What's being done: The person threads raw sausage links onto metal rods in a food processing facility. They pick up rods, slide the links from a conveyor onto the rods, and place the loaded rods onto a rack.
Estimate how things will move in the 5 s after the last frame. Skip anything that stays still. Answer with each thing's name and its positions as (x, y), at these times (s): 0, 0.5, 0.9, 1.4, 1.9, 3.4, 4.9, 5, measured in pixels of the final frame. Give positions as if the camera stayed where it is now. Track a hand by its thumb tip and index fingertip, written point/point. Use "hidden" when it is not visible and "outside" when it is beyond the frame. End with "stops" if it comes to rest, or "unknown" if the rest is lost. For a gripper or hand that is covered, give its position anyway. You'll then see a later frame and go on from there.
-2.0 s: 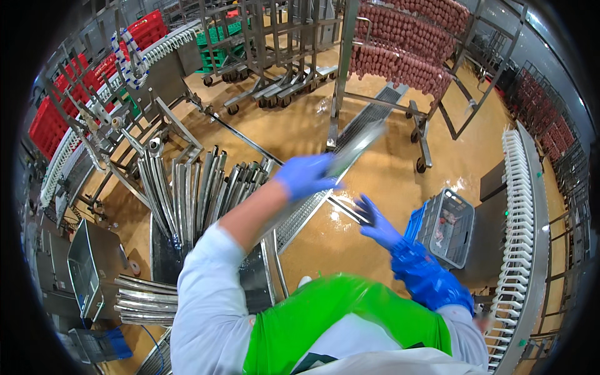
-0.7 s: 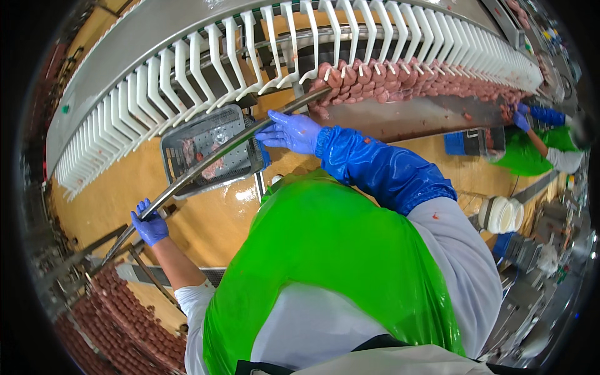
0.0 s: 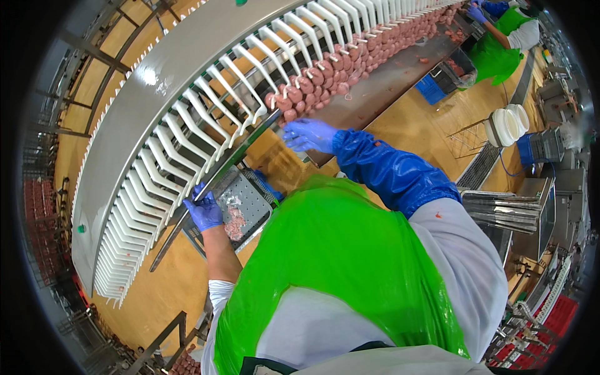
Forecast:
long metal rod: (211, 181) (239, 140) (243, 145) (246, 142) (256, 136) (273, 118) (272, 113) (276, 107)
left hand: (181, 200)/(193, 188) (186, 187)/(190, 181) (184, 194)/(196, 181) (176, 204)/(181, 196) (186, 189)/(189, 181) (185, 192)/(189, 185) (186, 196)/(191, 190) (194, 182)/(198, 177)
right hand: (293, 124)/(284, 129) (394, 83)/(387, 85) (381, 68)/(374, 67) (349, 56)/(343, 62) (351, 59)/(339, 58) (343, 71)/(339, 71) (350, 50)/(344, 46) (355, 52)/(349, 48)

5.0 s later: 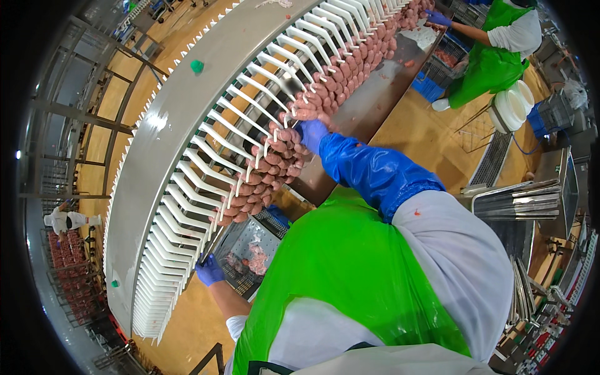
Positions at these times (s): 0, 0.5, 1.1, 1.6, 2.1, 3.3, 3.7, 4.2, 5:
long metal rod: (239, 192) (242, 187) (278, 149) (285, 141) (325, 97) (297, 138) (274, 151) (252, 182) (345, 243)
string of raw sausage links: (292, 139) (293, 141) (292, 140) (294, 136) (329, 103) (300, 138) (277, 153) (259, 185) (348, 238)
left hand: (195, 260)/(197, 254) (200, 246)/(206, 240) (212, 216)/(222, 201) (231, 212)/(234, 203) (221, 221)/(227, 210) (206, 251)/(207, 243) (189, 263)/(193, 254) (164, 295)/(167, 278) outside/(320, 370)
right hand: (302, 109)/(295, 105) (290, 123)/(282, 124) (289, 137)/(283, 139) (298, 147)/(290, 148) (398, 25)/(391, 27) (404, 21)/(401, 11) (409, 12)/(404, 6) (423, 8)/(409, 5) (381, 50)/(370, 41)

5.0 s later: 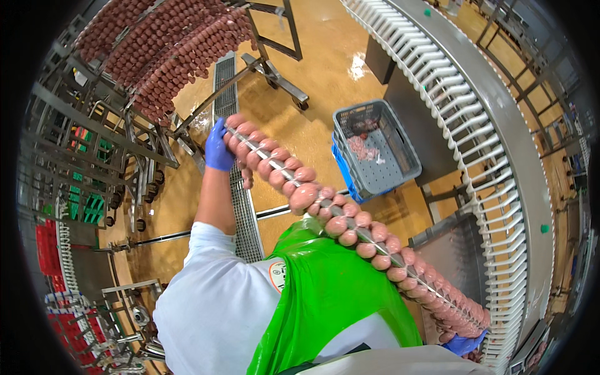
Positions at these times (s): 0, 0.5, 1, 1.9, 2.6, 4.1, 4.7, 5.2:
long metal rod: (345, 221) (260, 176) (203, 140) (159, 25) (158, 26) (150, 31) stops
string of raw sausage links: (345, 225) (261, 179) (208, 147) (169, 31) (170, 40) (160, 45) stops
left hand: (220, 118)/(229, 125) (144, 173)/(148, 179) (133, 233)/(138, 228) (74, 165)/(73, 163) (95, 78)/(96, 75) (91, 88)/(96, 83) (98, 80)/(100, 76) (100, 83)/(103, 78)
right hand: (448, 332)/(459, 327) (422, 171)/(418, 166) (290, 62)/(288, 64) outside outside outside outside outside

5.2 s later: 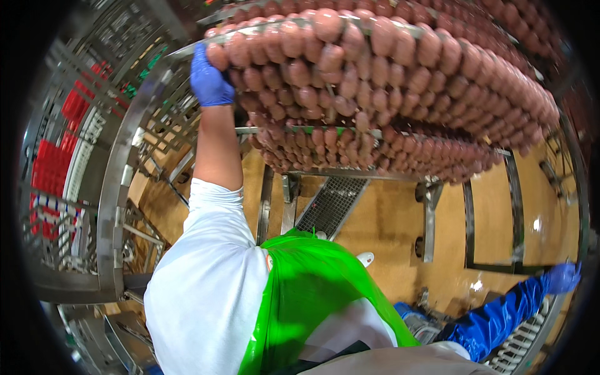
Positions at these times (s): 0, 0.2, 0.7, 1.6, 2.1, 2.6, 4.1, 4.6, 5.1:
long metal rod: (366, 21) (381, 22) (406, 30) hidden hidden hidden hidden hidden hidden
string of raw sausage links: (366, 70) (385, 75) (407, 77) (407, 77) (407, 77) hidden hidden hidden hidden
left hand: (200, 47)/(212, 38) (208, 51)/(204, 53) (310, 214)/(305, 198) outside/(281, 374) outside outside outside outside outside
right hand: (577, 267)/(580, 261) (575, 260)/(578, 254) (572, 255)/(578, 256) (293, 307)/(283, 296) (241, 351)/(235, 342) (216, 374)/(210, 374) unknown

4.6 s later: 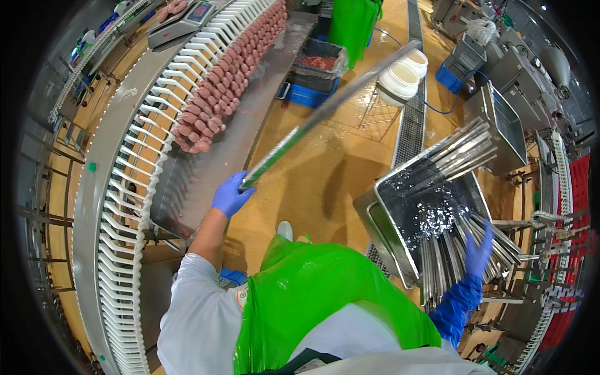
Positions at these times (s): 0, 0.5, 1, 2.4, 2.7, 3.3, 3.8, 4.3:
long metal rod: (323, 111) (244, 129) (242, 142) (241, 171) stops
string of raw sausage links: (225, 82) (225, 82) (225, 82) (245, 77) (254, 43) (253, 68) (262, 42) (256, 59)
left hand: (253, 187)/(248, 174) (223, 186)/(219, 180) (217, 191)/(210, 189) (285, 61)/(279, 64) outside (298, 30)/(297, 31) outside (302, 18)/(304, 22)
right hand: (470, 237)/(487, 223) (404, 164)/(411, 152) (390, 101)/(394, 97) (288, 16)/(285, 16) outside (288, 32)/(289, 34) (301, 14)/(297, 15) (302, 27)/(300, 27)

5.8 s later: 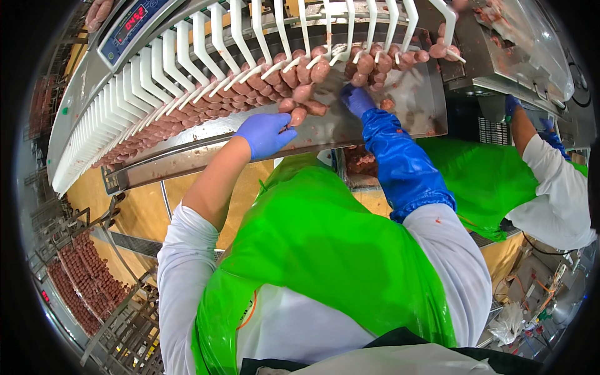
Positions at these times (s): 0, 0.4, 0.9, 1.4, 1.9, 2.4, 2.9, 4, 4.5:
string of raw sausage links: (234, 98) (244, 96) (246, 93) (240, 98) (243, 98) (257, 91) (290, 82) (316, 74) (270, 90)
left hand: (292, 136)/(285, 128) (332, 142)/(339, 122) (344, 115)/(346, 114) (312, 103)/(327, 106) (340, 120)/(336, 105) (316, 121)/(311, 106) (315, 132)/(321, 113) (423, 122)/(409, 113) (420, 131)/(411, 128)
right hand: (342, 95)/(341, 92) (353, 107)/(350, 100) (368, 106)/(368, 102) (362, 92)/(363, 78) (354, 119)/(352, 119) (369, 101)/(364, 95) (436, 67)/(437, 58) (416, 120)/(419, 110) (413, 141)/(413, 135)

